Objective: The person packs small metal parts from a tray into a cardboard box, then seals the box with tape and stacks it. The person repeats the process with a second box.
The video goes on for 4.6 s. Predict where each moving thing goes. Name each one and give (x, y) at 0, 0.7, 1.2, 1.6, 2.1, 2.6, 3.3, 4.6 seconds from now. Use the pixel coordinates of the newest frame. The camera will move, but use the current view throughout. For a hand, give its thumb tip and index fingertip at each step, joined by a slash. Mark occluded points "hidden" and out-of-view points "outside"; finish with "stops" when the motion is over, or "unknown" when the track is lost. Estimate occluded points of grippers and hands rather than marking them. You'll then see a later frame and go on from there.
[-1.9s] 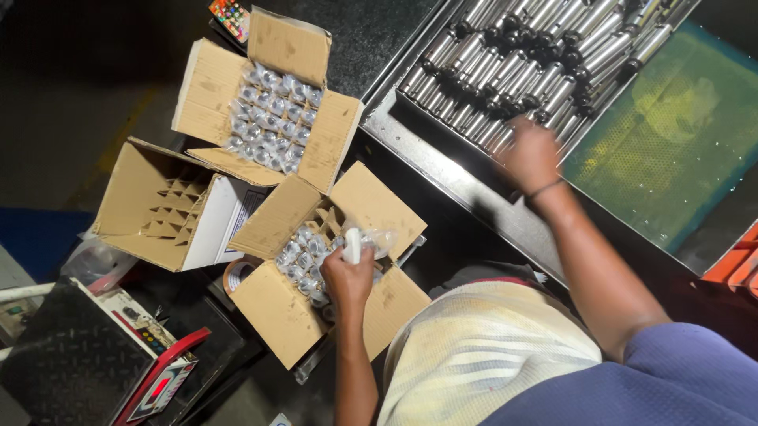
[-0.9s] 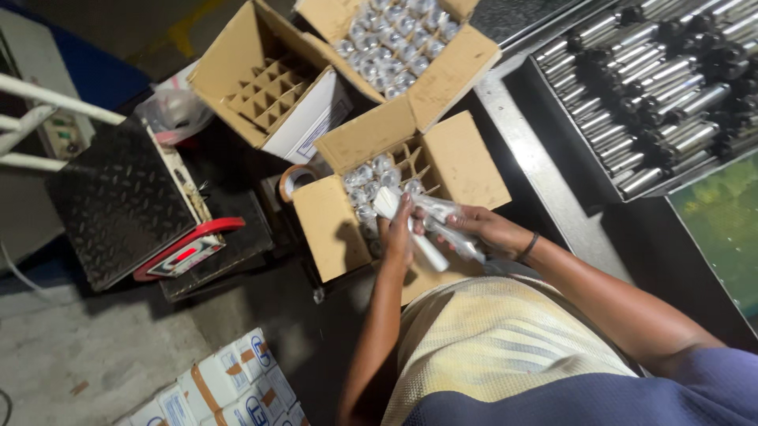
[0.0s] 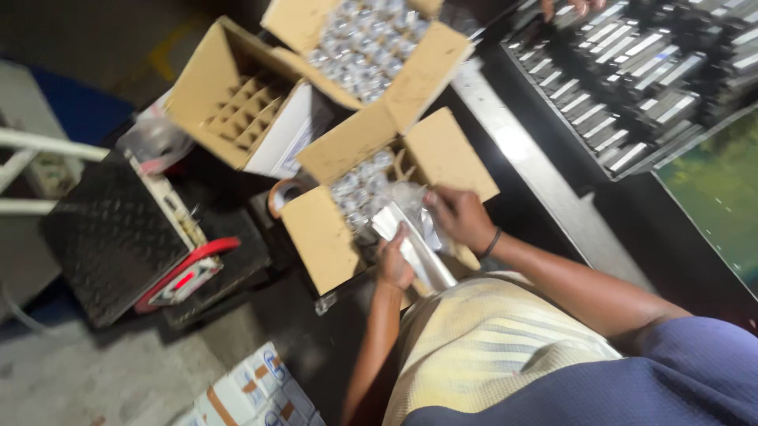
bundle of plastic bags: (411, 246) (414, 206) (436, 205) (441, 205) (429, 233) (391, 266) (402, 243) (400, 223)
steel cylindrical part: hidden hidden hidden (639, 117) (446, 217) hidden hidden hidden
clear plastic bag: (415, 207) (442, 216) (466, 205) (473, 202) (444, 214) hidden hidden hidden
left hand: (396, 224)/(403, 214) (430, 203)/(419, 207) (453, 198)/(445, 204) (457, 197)/(450, 205) (435, 200)/(437, 204) (384, 236)/(387, 241) (396, 219)/(399, 209) (413, 202)/(412, 208)
right hand: (431, 194)/(436, 199) (607, 123)/(647, 129) (628, 128)/(671, 111) (636, 113)/(656, 120) (465, 196)/(460, 180) (400, 183)/(393, 164) (426, 193)/(429, 200) (480, 187)/(478, 184)

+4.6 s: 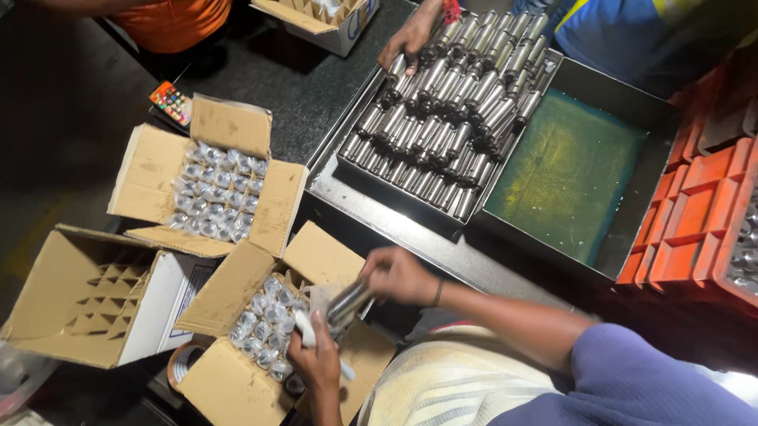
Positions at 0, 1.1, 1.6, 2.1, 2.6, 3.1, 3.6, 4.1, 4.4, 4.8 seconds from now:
bundle of plastic bags: (315, 340) (323, 381) (334, 349) (340, 338) (309, 324) (317, 326) (351, 337) (316, 367) (321, 370) (325, 372)
steel cylindrical part: hidden hidden hidden hidden hidden hidden (350, 293) (346, 324) hidden hidden
clear plastic bag: hidden hidden (347, 338) (364, 320) (325, 295) (333, 294) (320, 291) (336, 323) hidden hidden
left hand: (318, 314)/(323, 318) (306, 361)/(312, 346) (312, 337)/(315, 323) (338, 304)/(351, 315) (323, 315)/(314, 326) (328, 315)/(322, 318) (359, 330)/(357, 323) (301, 337)/(311, 338) (308, 343)/(310, 342) (313, 349)/(321, 338)
right hand: (365, 279)/(364, 275) (343, 304)/(331, 299) (325, 324)/(334, 319) (355, 324)/(339, 302) (439, 161)/(464, 167) (444, 163)/(457, 183) (365, 305)/(356, 302) (342, 306)/(335, 300) (336, 303)/(337, 295) (327, 308)/(315, 296)

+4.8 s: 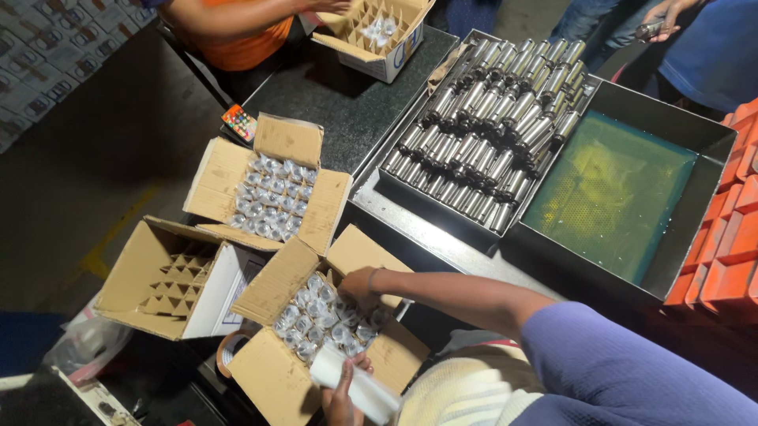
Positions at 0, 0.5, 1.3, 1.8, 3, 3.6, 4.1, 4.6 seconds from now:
bundle of plastic bags: (354, 383) (345, 352) (349, 331) (340, 330) (312, 363) hidden hidden hidden
clear plastic bag: hidden (383, 329) (376, 321) (365, 313) hidden hidden hidden hidden
left hand: (344, 358)/(352, 349) (348, 329)/(348, 327) (363, 324)/(353, 330) (354, 316)/(348, 321) (322, 343)/(335, 344) (342, 295)/(352, 292) (350, 296)/(351, 299) unknown
right hand: (360, 319)/(349, 307) (396, 298)/(396, 289) (462, 178)/(460, 163) (416, 258)/(414, 265) (336, 294)/(331, 289) (365, 300)/(377, 299) (366, 328)/(349, 306) (385, 298)/(379, 280)

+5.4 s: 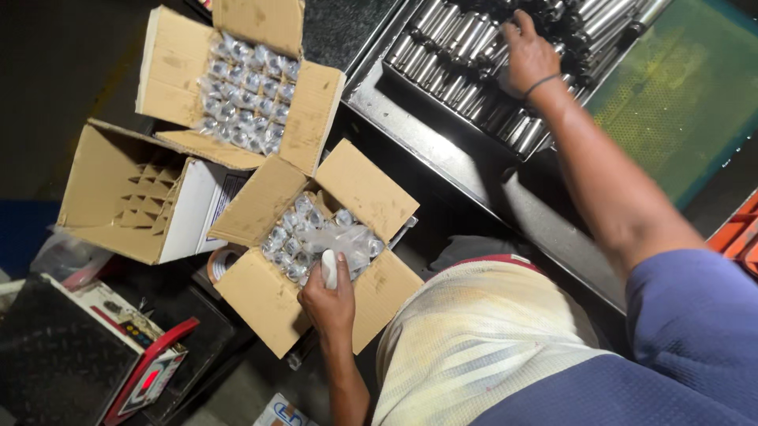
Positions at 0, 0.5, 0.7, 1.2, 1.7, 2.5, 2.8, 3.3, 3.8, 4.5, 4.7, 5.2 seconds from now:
bundle of plastic bags: (329, 269) (357, 247) (374, 245) (340, 298) (345, 313) (370, 263) (333, 254) (342, 252) (343, 244) (335, 314) (331, 317) (333, 304)
steel cylindrical part: hidden (450, 148) (384, 227) (331, 195) hidden hidden hidden hidden hidden hidden hidden hidden
steel cylindrical part: hidden hidden hidden hidden hidden hidden hidden hidden (408, 170) (387, 265) (335, 173) hidden
clear plastic bag: (343, 243) (366, 226) (338, 229) (322, 197) hidden hidden hidden hidden hidden hidden hidden hidden
clear plastic bag: hidden hidden hidden hidden hidden (389, 253) (357, 239) (366, 232) (368, 225) (374, 285) (316, 165) hidden
left hand: (340, 255)/(335, 260) (364, 240)/(359, 244) (377, 241)/(377, 239) (321, 271)/(330, 273) (334, 294)/(338, 281) (367, 234)/(359, 234) (346, 248)/(336, 255) (353, 243)/(348, 247) (354, 235)/(351, 239) (336, 281)/(345, 286) (331, 291)/(340, 296) (346, 299)/(345, 299)
right hand: (511, 62)/(501, 28) (466, 141)/(463, 156) (415, 233)/(411, 222) (353, 206)/(349, 194) (335, 196)/(326, 193) (376, 248)/(359, 223) (425, 83)/(419, 54) (470, 35)/(464, 29) (416, 163)/(420, 162) (409, 262)/(384, 242) (337, 177)/(340, 155) (414, 209)/(399, 221)

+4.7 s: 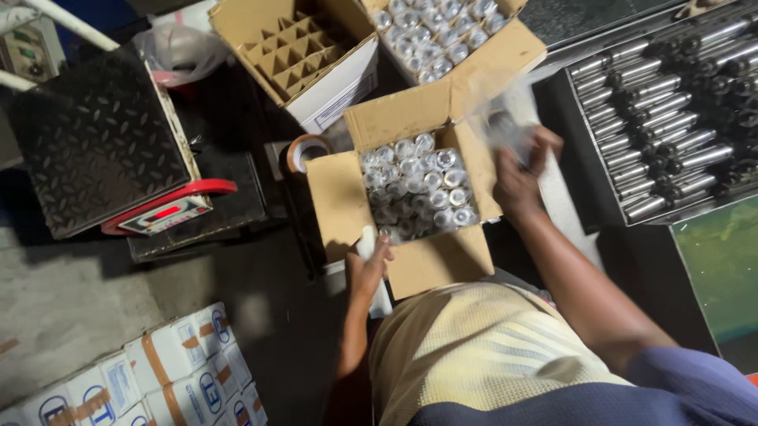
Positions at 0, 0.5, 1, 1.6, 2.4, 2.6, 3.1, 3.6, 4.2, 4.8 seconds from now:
white cardboard box: (417, 189) (416, 189) (401, 221) (397, 234) (403, 231) (402, 233) (408, 226) (406, 229) (403, 233) (400, 238)
bundle of plastic bags: (371, 263) (374, 253) (340, 254) (306, 215) (354, 260) (381, 276) (378, 277) (377, 272) (396, 249) (406, 321)
thin brown tape roll: hidden hidden hidden hidden (314, 227) (314, 227) (322, 239) (415, 219) hidden hidden
left hand: (386, 240)/(388, 249) (391, 255)/(386, 255) (363, 252)/(340, 257) (344, 231)/(317, 220) (382, 225)/(369, 206) (416, 255)/(413, 231) (425, 250)/(415, 229) (423, 249)/(417, 234) (431, 254)/(408, 241) (396, 281)/(381, 270)
right hand: (509, 138)/(529, 121) (509, 214)/(481, 217) (439, 248)/(457, 244) (402, 267)/(407, 223) (412, 256)/(400, 195) (397, 203)/(391, 187) (352, 243)/(342, 231) (419, 231)/(417, 207) (389, 179)/(398, 172) (343, 196)/(357, 191)

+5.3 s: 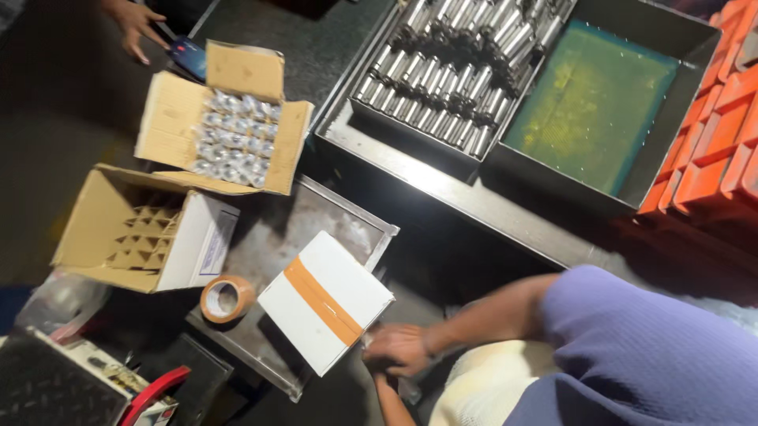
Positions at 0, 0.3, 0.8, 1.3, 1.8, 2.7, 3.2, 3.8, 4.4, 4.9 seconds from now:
white cardboard box: (326, 302) (326, 302) (326, 302) (326, 302) (362, 276) (78, 383) (76, 370) (238, 392) outside outside
bundle of plastic bags: (393, 370) (385, 373) outside (400, 386) (375, 355) outside hidden hidden outside outside
thin brown tape roll: hidden hidden (349, 391) (261, 349) (261, 349) (261, 349) (261, 349) hidden hidden hidden
left hand: (391, 334)/(380, 335) (385, 346)/(377, 347) (365, 378)/(365, 379) (352, 355)/(369, 348) (387, 353)/(395, 352) outside outside outside outside outside
right hand: (371, 359)/(360, 343) (355, 337)/(360, 329) (344, 410)/(341, 405) (313, 310)/(298, 297) (357, 211)/(352, 224) (101, 317)/(117, 323) unknown

